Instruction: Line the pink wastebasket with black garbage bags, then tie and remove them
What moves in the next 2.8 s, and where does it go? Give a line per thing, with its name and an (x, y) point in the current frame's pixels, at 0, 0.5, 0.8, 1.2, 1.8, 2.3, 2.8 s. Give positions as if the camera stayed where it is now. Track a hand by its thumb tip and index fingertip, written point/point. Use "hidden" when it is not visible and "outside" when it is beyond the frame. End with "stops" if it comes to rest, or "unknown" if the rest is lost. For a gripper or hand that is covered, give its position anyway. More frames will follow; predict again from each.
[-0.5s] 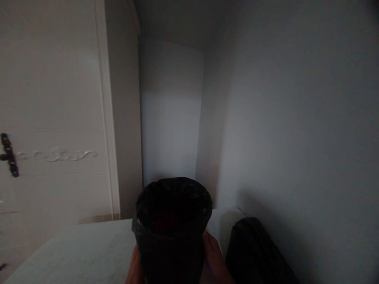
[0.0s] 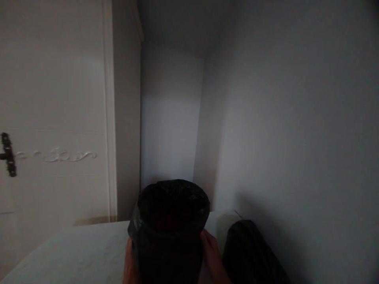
black garbage bag: (169, 230) (172, 227) (173, 220) (171, 209) (172, 209) (167, 204) (158, 195)
right hand: (205, 233)/(197, 228) (213, 230)/(212, 214) (211, 223)/(211, 207) (207, 212)/(205, 200) (204, 215)/(205, 197) (207, 196)/(204, 191) (170, 170)/(168, 162)

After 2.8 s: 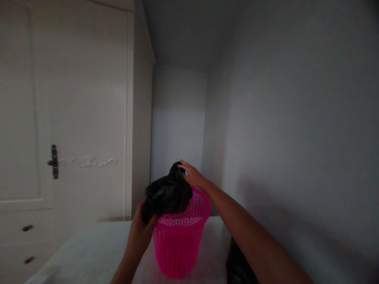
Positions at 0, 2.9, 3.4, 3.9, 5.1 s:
black garbage bag: (168, 194) (114, 240) stops
black garbage bag: (240, 266) (266, 278) (284, 229) hidden (185, 206)
pink plastic wastebasket: (179, 233) hidden (188, 232) stops
right hand: (177, 174)/(176, 167) (290, 272)/(281, 256) (281, 189)/(270, 183) unknown

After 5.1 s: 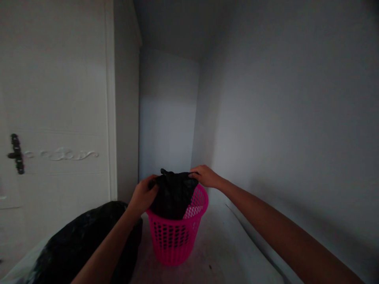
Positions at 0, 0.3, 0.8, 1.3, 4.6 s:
black garbage bag: (174, 197) (179, 196) (178, 200) (174, 198) (171, 219)
left hand: (159, 185)/(163, 181) (170, 200)/(178, 189) (165, 191)/(170, 185) (157, 192)/(163, 188) unknown
right hand: (189, 176)/(191, 182) (188, 174)/(179, 174) (190, 178)/(182, 181) (189, 184)/(183, 176) (211, 201)/(207, 185)

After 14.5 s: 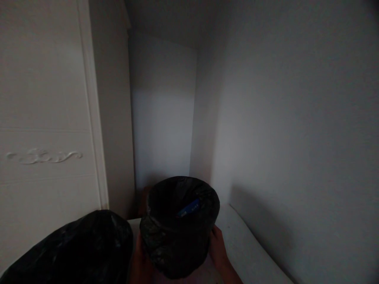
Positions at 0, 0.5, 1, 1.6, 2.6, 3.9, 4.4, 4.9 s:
black garbage bag: (179, 225) (177, 222) (181, 211) (181, 209) (184, 211) (174, 204) (169, 209) (165, 218)
right hand: (204, 222)/(201, 221) (207, 223)/(201, 228) (213, 214)/(204, 215) (214, 214)/(217, 198) (221, 213)/(213, 201) (194, 161)/(186, 156) (204, 182)/(199, 186) (167, 209)/(167, 203)

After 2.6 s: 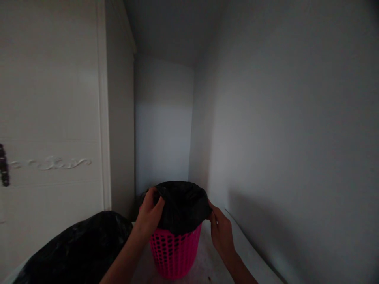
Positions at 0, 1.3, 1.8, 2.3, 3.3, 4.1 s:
black garbage bag: (179, 207) (170, 202) (166, 202) (163, 209) (185, 213) (182, 209)
left hand: (164, 192)/(164, 192) (155, 197)/(141, 183) (139, 187)/(127, 177) (159, 225)/(153, 195) (164, 204)/(163, 203) (168, 202)/(170, 206)
right hand: (211, 210)/(205, 201) (189, 166)/(182, 162) (192, 179)/(189, 184) (165, 202)/(164, 198) (188, 171)/(184, 164) (226, 219)/(198, 185)

